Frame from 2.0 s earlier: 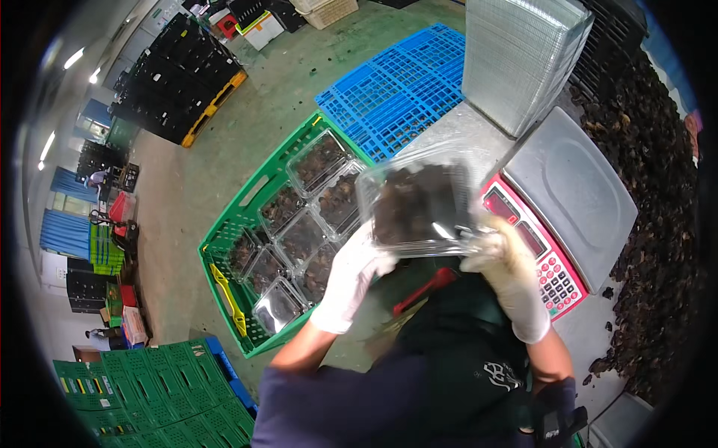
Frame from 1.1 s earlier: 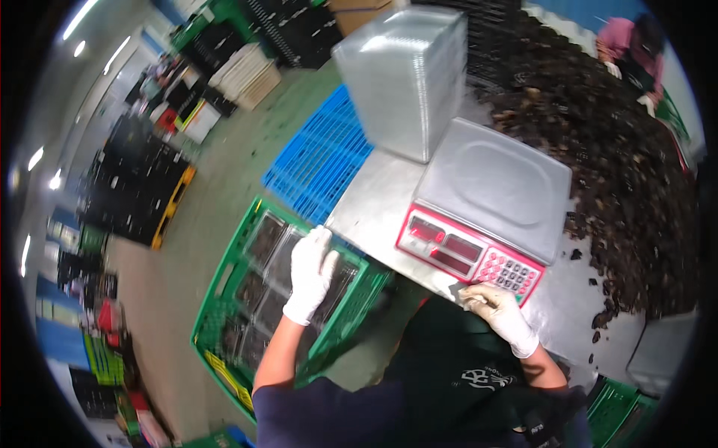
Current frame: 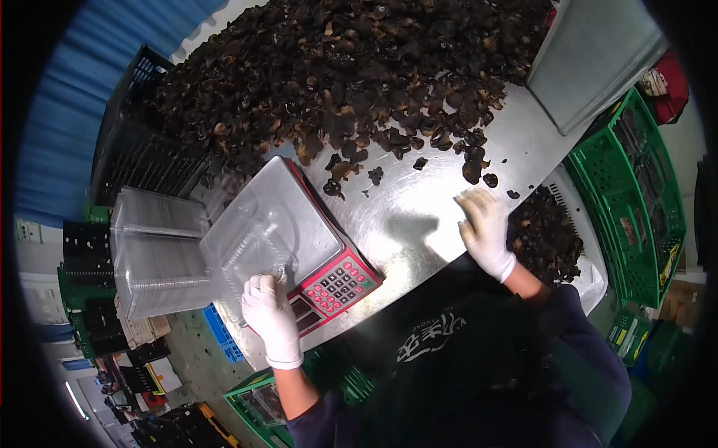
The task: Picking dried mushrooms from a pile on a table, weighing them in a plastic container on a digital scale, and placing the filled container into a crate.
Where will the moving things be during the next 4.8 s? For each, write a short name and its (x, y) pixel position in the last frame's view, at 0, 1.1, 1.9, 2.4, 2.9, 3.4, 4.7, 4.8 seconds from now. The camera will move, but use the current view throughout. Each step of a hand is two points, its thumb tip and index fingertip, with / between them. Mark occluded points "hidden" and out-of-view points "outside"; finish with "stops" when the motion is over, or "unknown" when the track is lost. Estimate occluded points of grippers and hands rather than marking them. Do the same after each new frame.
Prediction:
left hand: (282, 289)/(275, 278) (459, 198)/(451, 172) (424, 214)/(373, 193) (428, 214)/(373, 192) (429, 209)/(376, 191) (423, 210)/(389, 187) (423, 221)/(373, 206) (424, 220)/(374, 204)
right hand: (462, 224)/(462, 196) (514, 183)/(517, 159) (422, 206)/(411, 176) (462, 199)/(470, 162) (445, 182)/(451, 165) (486, 178)/(485, 141) (377, 173)/(373, 164) (373, 172)/(372, 163)

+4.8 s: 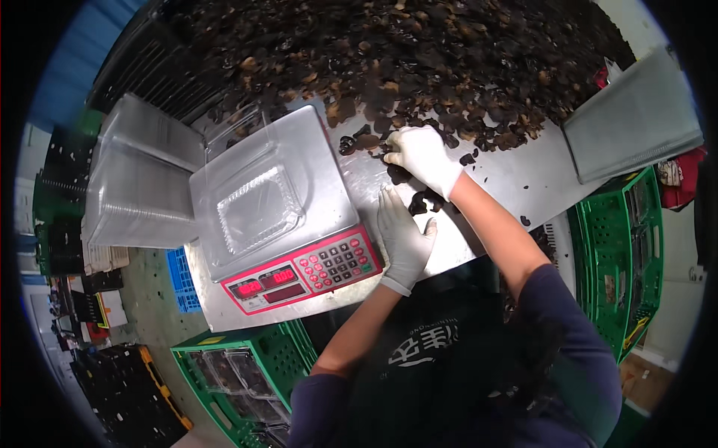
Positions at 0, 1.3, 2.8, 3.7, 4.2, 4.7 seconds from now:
left hand: (430, 220)/(387, 190) (426, 222)/(385, 192) (439, 214)/(397, 181) (442, 214)/(401, 180) (439, 214)/(400, 181) (439, 215)/(393, 182)
right hand: (395, 157)/(396, 148) (408, 151)/(411, 149) (442, 129)/(441, 122) (526, 212)/(520, 200) (537, 228)/(533, 213) (413, 194)/(413, 184)

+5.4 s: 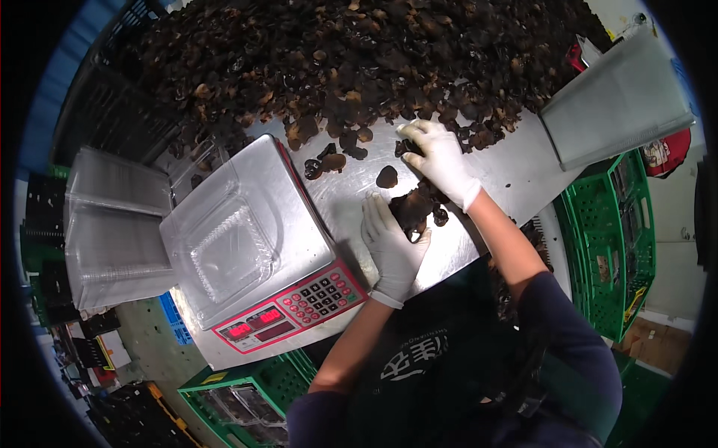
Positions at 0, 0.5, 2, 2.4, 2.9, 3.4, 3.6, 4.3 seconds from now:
handful of dark mushrooms: (413, 206) (410, 204) (404, 203) (402, 203) (404, 204) (406, 191) (409, 180) (209, 251)
left hand: (425, 227)/(375, 196) (422, 227)/(372, 196) (414, 228)/(371, 193) (419, 227)/(362, 193) (402, 253)/(365, 181) (408, 218)/(393, 167) (413, 199)/(405, 170) (235, 267)/(190, 230)
right hand: (407, 155)/(403, 133) (446, 167)/(432, 164) (481, 205)/(469, 187) (495, 233)/(493, 217) (437, 222)/(436, 161) (413, 214)/(408, 162) (417, 202)/(413, 171) (244, 262)/(209, 217)

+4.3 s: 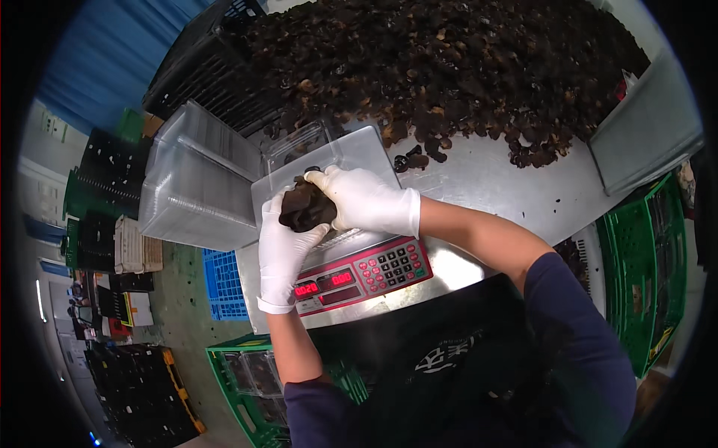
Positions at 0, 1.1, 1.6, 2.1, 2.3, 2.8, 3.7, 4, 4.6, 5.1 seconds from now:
handful of dark mushrooms: hidden hidden hidden hidden hidden hidden (507, 201) (518, 207) (509, 221) (509, 221)
left hand: (327, 223)/(294, 185) (489, 245)/(456, 208) (483, 248)/(451, 211) (488, 244)/(451, 208) (483, 242)/(447, 206) (486, 229)/(473, 187) (482, 239)/(477, 207) (496, 221)/(493, 201) (481, 247)/(461, 210) (479, 193)/(481, 165)
right hand: (335, 222)/(312, 179) (555, 215)/(565, 193) (370, 113)/(373, 86) (483, 176)/(481, 147) (505, 180)/(506, 154) (515, 209)/(514, 186) (537, 273)/(539, 260) (523, 223)/(532, 194) (497, 187)/(498, 165) (528, 213)/(525, 197)

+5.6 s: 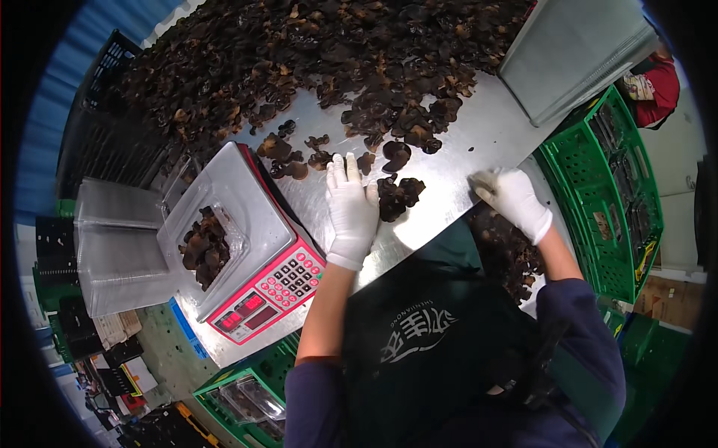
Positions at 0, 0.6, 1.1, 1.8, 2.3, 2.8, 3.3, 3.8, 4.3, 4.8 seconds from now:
handful of dark mushrooms: (398, 196) (398, 192) (405, 191) (405, 191) (392, 187) (396, 181) (416, 179) (277, 225) (207, 239) (204, 243)
left hand: (369, 181)/(347, 153) (381, 173)/(365, 145) (383, 161)/(373, 144) (385, 163)/(379, 143) (380, 219)/(354, 176) (396, 223)/(352, 160) (402, 205)/(394, 164) (283, 243)/(248, 209) (227, 261)/(174, 233) (232, 278)/(164, 260)
right hand: (481, 190)/(477, 179) (400, 171)/(394, 156) (413, 129)/(411, 116) (408, 132)/(406, 122) (432, 160)/(428, 128) (427, 165)/(426, 149) (419, 200)/(413, 170) (296, 229)/(259, 209) (240, 239)/(209, 216) (239, 223)/(217, 199)

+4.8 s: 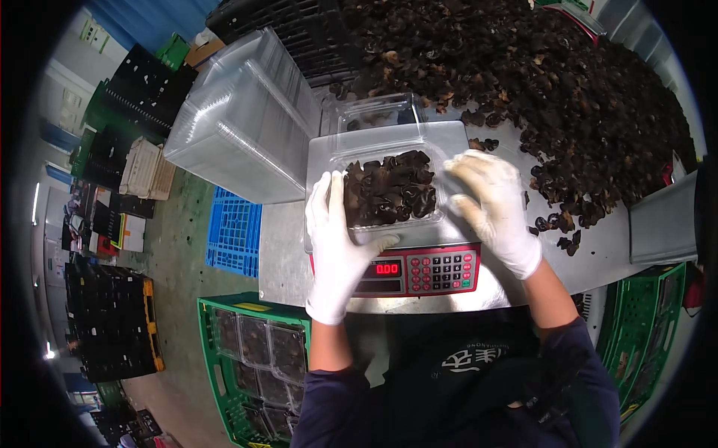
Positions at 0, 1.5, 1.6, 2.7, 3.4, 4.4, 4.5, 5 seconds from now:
clear plastic clamshell container: (388, 185) (388, 185) (388, 185) (388, 185) (388, 189) (369, 213) (308, 268) (244, 368)
small clump of dark mushrooms: hidden (549, 242) (549, 243) (389, 162) hidden hidden hidden hidden
left hand: (384, 237)/(337, 173) (537, 225)/(542, 211) (537, 226)/(540, 213) (335, 171)/(330, 147) (302, 147)/(329, 136) (328, 280)/(319, 263) (273, 342)/(266, 327) (255, 398)/(243, 397)
right hand: (454, 200)/(452, 166) (553, 251)/(559, 242) (553, 253)/(559, 244) (456, 206)/(450, 183) (461, 214)/(446, 196) (419, 248)/(418, 233) (362, 318)/(341, 283) (419, 285)/(407, 279)

